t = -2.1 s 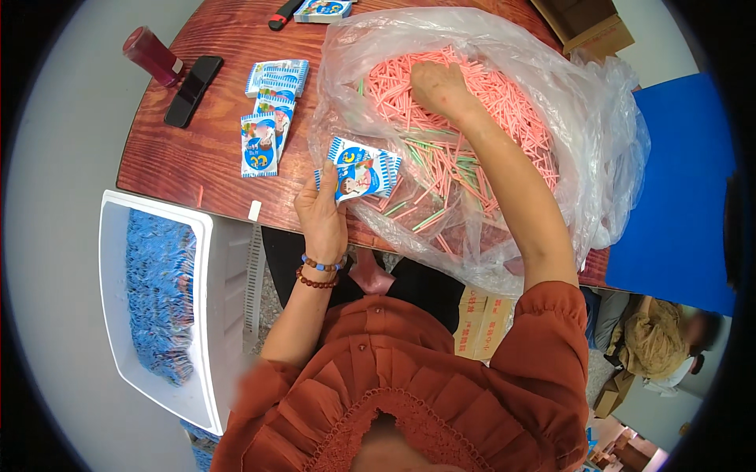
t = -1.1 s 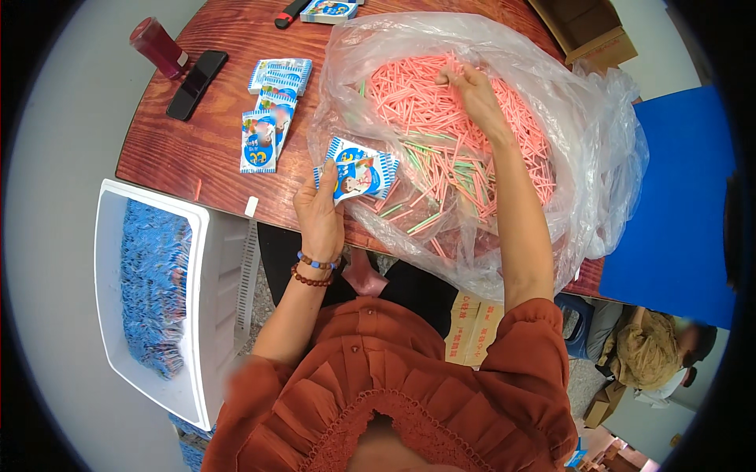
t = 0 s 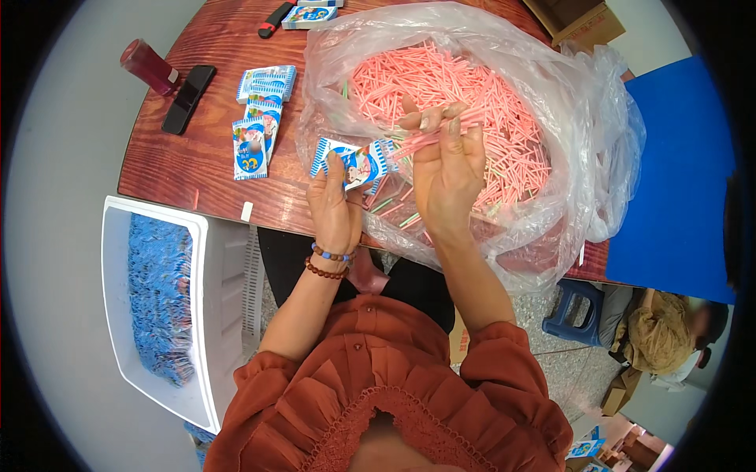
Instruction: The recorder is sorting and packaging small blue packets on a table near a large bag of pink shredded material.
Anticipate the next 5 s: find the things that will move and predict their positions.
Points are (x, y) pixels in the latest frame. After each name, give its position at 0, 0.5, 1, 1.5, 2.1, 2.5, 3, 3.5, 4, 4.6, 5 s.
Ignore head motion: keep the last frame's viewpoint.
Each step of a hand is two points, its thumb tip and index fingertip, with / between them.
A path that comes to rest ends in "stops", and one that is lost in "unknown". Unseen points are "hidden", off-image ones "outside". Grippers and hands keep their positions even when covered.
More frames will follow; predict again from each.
blue and white candy packet: (363, 165) (359, 167) (376, 145) (377, 144) (255, 147) (256, 143) (252, 152) stops
blue and white candy packet: (326, 158) (326, 158) (326, 158) (326, 158) (326, 158) (319, 166) (338, 159) (340, 142) (345, 160) (356, 163) (358, 162)
bunch of pink candy sticks: (435, 133) (414, 145) (404, 121) hidden hidden hidden hidden hidden hidden hidden hidden
left hand: (332, 155)/(348, 155) (330, 156)/(346, 153) (349, 141)/(362, 133) (345, 145)/(361, 137) (281, 157)/(233, 143) (281, 147)/(231, 123) (339, 154)/(320, 130) (334, 143)/(327, 130) (333, 151)/(337, 146) (330, 156)/(340, 155) (323, 155)/(341, 154)
right hand: (449, 120)/(445, 112) (419, 138)/(407, 127) (425, 115)/(407, 100) (400, 146)/(395, 131) (270, 134)/(272, 136) (370, 154)/(372, 141) (375, 152)/(379, 145) (377, 131)/(374, 125) (366, 157)/(362, 150) (376, 160)/(367, 159) (379, 184)/(372, 166)

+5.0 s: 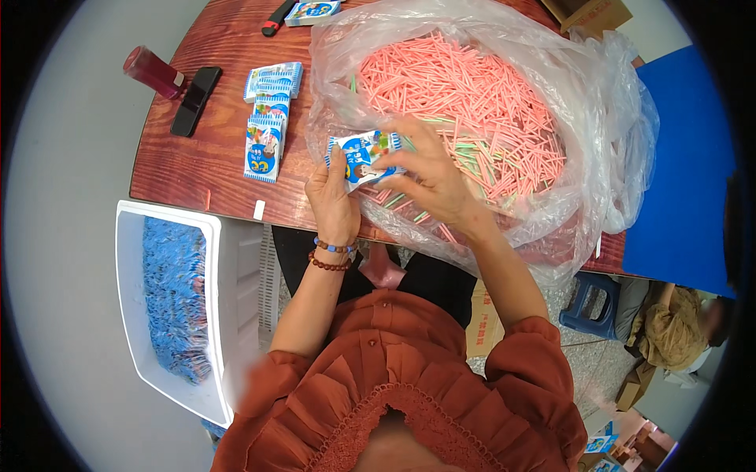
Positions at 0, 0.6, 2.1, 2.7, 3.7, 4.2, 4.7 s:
blue and white candy packet: (366, 158) (361, 161) (351, 158) (350, 155) (393, 138) (380, 146) (384, 140)
bunch of pink candy sticks: hidden hidden hidden (436, 59) (466, 95) (439, 110) hidden
left hand: (334, 151)/(352, 149) (335, 155)/(348, 150) (328, 160)/(336, 151) (327, 151)/(339, 144) (360, 134)/(375, 135) (352, 135)/(365, 133) (356, 134)/(368, 129)
right hand: (391, 179)/(383, 160) (381, 171)/(372, 159) (412, 87)/(412, 85) (430, 79)/(426, 78) (470, 86)/(453, 90) (422, 107)/(403, 94) (428, 103)/(405, 78)

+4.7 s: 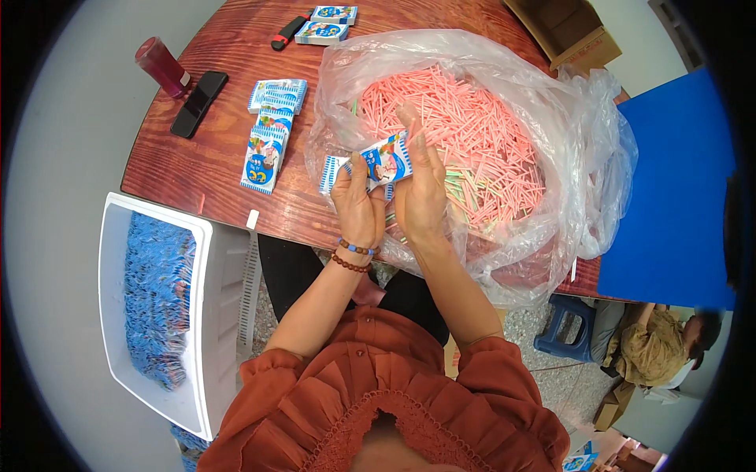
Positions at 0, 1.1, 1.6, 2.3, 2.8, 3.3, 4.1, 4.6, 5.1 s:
blue and white candy packet: (384, 162) (335, 138) (283, 181) (260, 165) stops
blue and white candy packet: (334, 176) (334, 176) (334, 176) (353, 179) (358, 180) (363, 178) (371, 169) (369, 180) (365, 181)
left hand: (354, 155)/(366, 151) (306, 153)/(326, 130) (292, 187)/(290, 173) (258, 165)/(236, 151) (317, 173)/(304, 155) (346, 172)/(337, 160) (326, 154)/(326, 144) (343, 170)/(347, 165) (340, 173)/(344, 170)
right hand: (426, 131)/(406, 107) (382, 134)/(367, 137) (315, 169)/(320, 184) (392, 174)/(401, 168) (385, 163)/(394, 157) (376, 171)/(384, 159) (382, 150)/(376, 150) (377, 170)/(374, 172) (374, 170)/(372, 174)

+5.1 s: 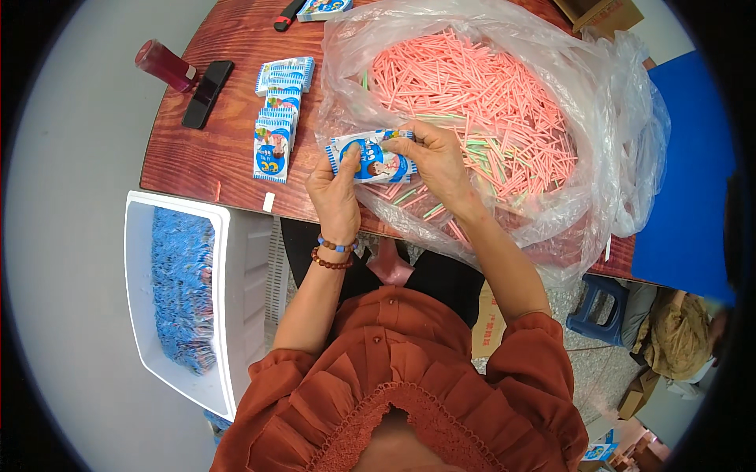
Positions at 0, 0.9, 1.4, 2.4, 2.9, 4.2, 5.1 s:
blue and white candy packet: (369, 156) (360, 148) (365, 159) (374, 165) (370, 160) (338, 155) (331, 156)
left hand: (352, 148)/(357, 145) (335, 147)/(355, 149) (353, 152)/(362, 148) (350, 152)/(366, 149) (334, 158)/(357, 160) (313, 161)/(329, 157) (311, 160)/(328, 158)
right hand: (388, 143)/(388, 147) (406, 148)/(403, 131) (389, 150)/(385, 146) (399, 180)/(376, 170) (413, 182)/(401, 170) (449, 101)/(444, 91) (440, 77)/(441, 69)

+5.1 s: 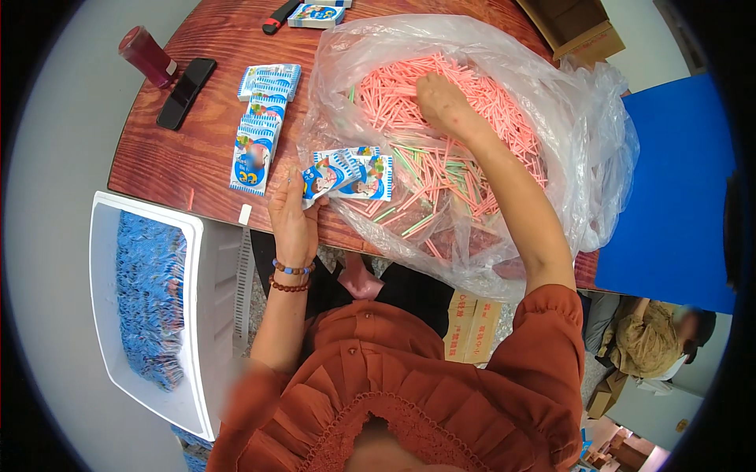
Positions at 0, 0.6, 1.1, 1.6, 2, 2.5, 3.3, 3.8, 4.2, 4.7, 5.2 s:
blue and white candy packet: (330, 175) (337, 172) (353, 167) (374, 167) (368, 170) (379, 158) (356, 160) (254, 168) (249, 168) stops
bunch of pink candy sticks: hidden (467, 80) (499, 98) (474, 140) (427, 148) (412, 150) hidden hidden hidden hidden hidden
left hand: (293, 173)/(311, 171) (308, 172)/(324, 166) (322, 164)/(340, 164) (338, 161)/(361, 160) (337, 160)/(361, 158) (348, 151)/(371, 146) (344, 161)/(351, 146) (252, 175)/(234, 165) (270, 172)/(236, 154) (346, 171)/(328, 154) (346, 165)/(333, 161)
right hand: (423, 97)/(424, 88) (464, 73)/(454, 68) (495, 87)/(488, 83) (465, 128)/(445, 130) (414, 143)/(386, 130) (428, 137)/(397, 106) (383, 138)/(375, 147) (267, 148)/(270, 150) (432, 124)/(433, 122) (386, 171)/(389, 159) (434, 146)/(440, 141)

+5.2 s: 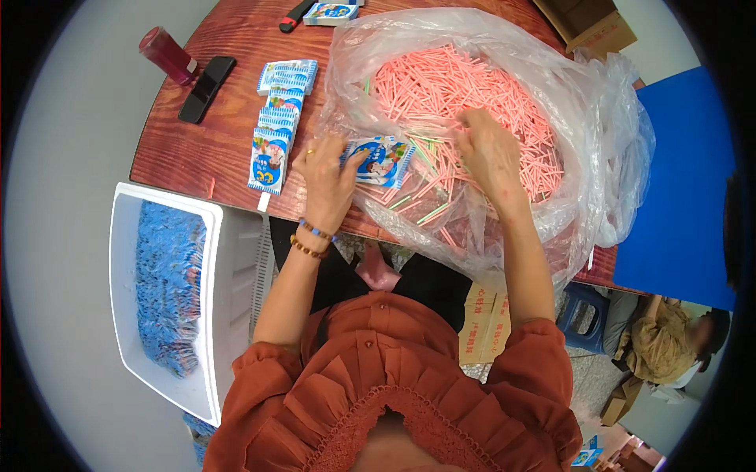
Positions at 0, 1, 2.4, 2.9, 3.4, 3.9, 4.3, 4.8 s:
blue and white candy packet: (378, 158) (377, 150) (376, 160) (354, 158) (358, 157) (356, 156) (363, 157) (378, 146)
bunch of pink candy sticks: hidden hidden hidden hidden hidden (462, 61) (464, 61) (479, 107)
left hand: (364, 154)/(351, 151) (362, 146)/(361, 142) (343, 150)/(361, 153) (328, 154)/(345, 155) (333, 152)/(351, 152) (333, 150)/(352, 152) (338, 152)/(356, 152) (351, 143)/(369, 144)
right hand: (450, 135)/(455, 131) (403, 138)/(401, 130) (406, 171)/(395, 160) (434, 80)/(442, 69) (435, 74)/(437, 68) (451, 67)/(447, 58) (455, 64)/(445, 63) (487, 93)/(464, 95)

